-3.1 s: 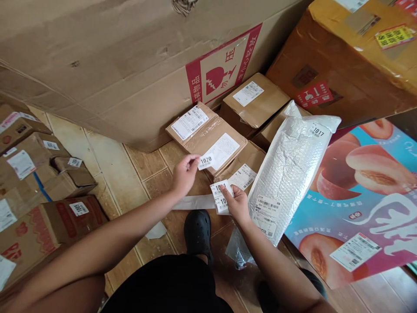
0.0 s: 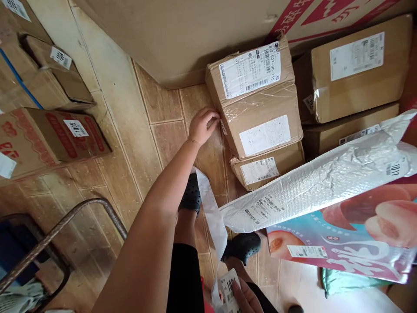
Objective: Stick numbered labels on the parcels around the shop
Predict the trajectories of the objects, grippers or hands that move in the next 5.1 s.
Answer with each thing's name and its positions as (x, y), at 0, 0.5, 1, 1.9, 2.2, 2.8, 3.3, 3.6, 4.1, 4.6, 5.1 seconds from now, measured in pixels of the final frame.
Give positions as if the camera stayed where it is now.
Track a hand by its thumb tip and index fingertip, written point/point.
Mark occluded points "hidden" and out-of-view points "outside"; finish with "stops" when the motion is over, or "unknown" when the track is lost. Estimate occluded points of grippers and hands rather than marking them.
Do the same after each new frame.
strip of numbered labels on white backing paper: hidden (239, 264) (237, 164) (264, 217) outside outside outside outside outside outside outside
white label numbered 1020: (222, 126) (222, 129) (220, 132) (231, 184) (276, 176) (291, 164) (299, 168) (295, 170) (290, 161) (292, 161) (288, 163)
white label numbered 1021: hidden (239, 254) hidden hidden outside outside outside outside outside outside outside
left hand: (218, 120)/(220, 120) (218, 125)/(220, 125) (216, 128)/(214, 130) (233, 183)/(233, 183) (278, 177)/(280, 175) (300, 168)/(292, 168) (305, 176)/(303, 169) (301, 176)/(295, 169) (297, 166)/(288, 166) (300, 163)/(289, 167) (278, 169)/(283, 172)

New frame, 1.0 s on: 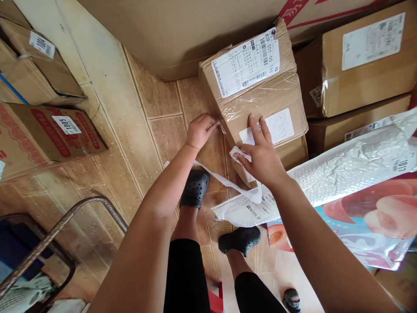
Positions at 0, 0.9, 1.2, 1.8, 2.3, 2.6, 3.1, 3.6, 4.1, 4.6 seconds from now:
strip of numbered labels on white backing paper: (241, 163) (270, 218) outside outside outside outside outside outside outside outside
white label numbered 1020: (222, 128) (234, 183) (281, 174) (297, 162) (305, 165) (300, 167) (295, 158) (297, 159) (293, 160) hidden
left hand: (217, 124)/(215, 126) (236, 182)/(236, 182) (284, 176)/(285, 174) (305, 166)/(298, 165) (311, 174)/(309, 167) (306, 174)/(300, 167) (303, 163)/(293, 164) (306, 160)/(294, 165) (282, 166)/(288, 170) outside
right hand: (235, 154)/(237, 152) (273, 222)/(271, 227) outside outside outside outside outside outside outside outside

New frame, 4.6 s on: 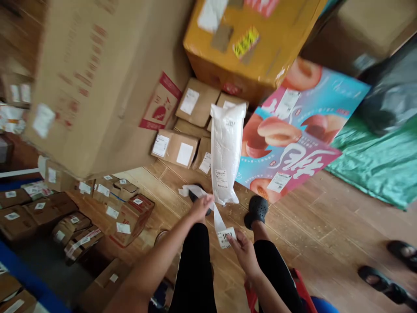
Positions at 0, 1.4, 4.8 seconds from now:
white label numbered 1021: (227, 236) hidden (12, 161)

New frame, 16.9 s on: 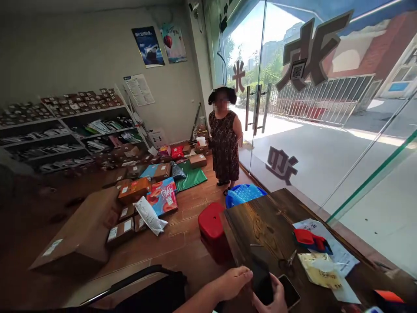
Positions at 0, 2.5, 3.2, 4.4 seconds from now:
black smartphone: (261, 274) (259, 245) (289, 282) outside
left hand: (254, 272)/(256, 279) (251, 239)/(263, 244) (281, 303)/(282, 272) outside
right hand: (249, 283)/(264, 270) (258, 258)/(266, 248) (291, 306)/(295, 282) outside

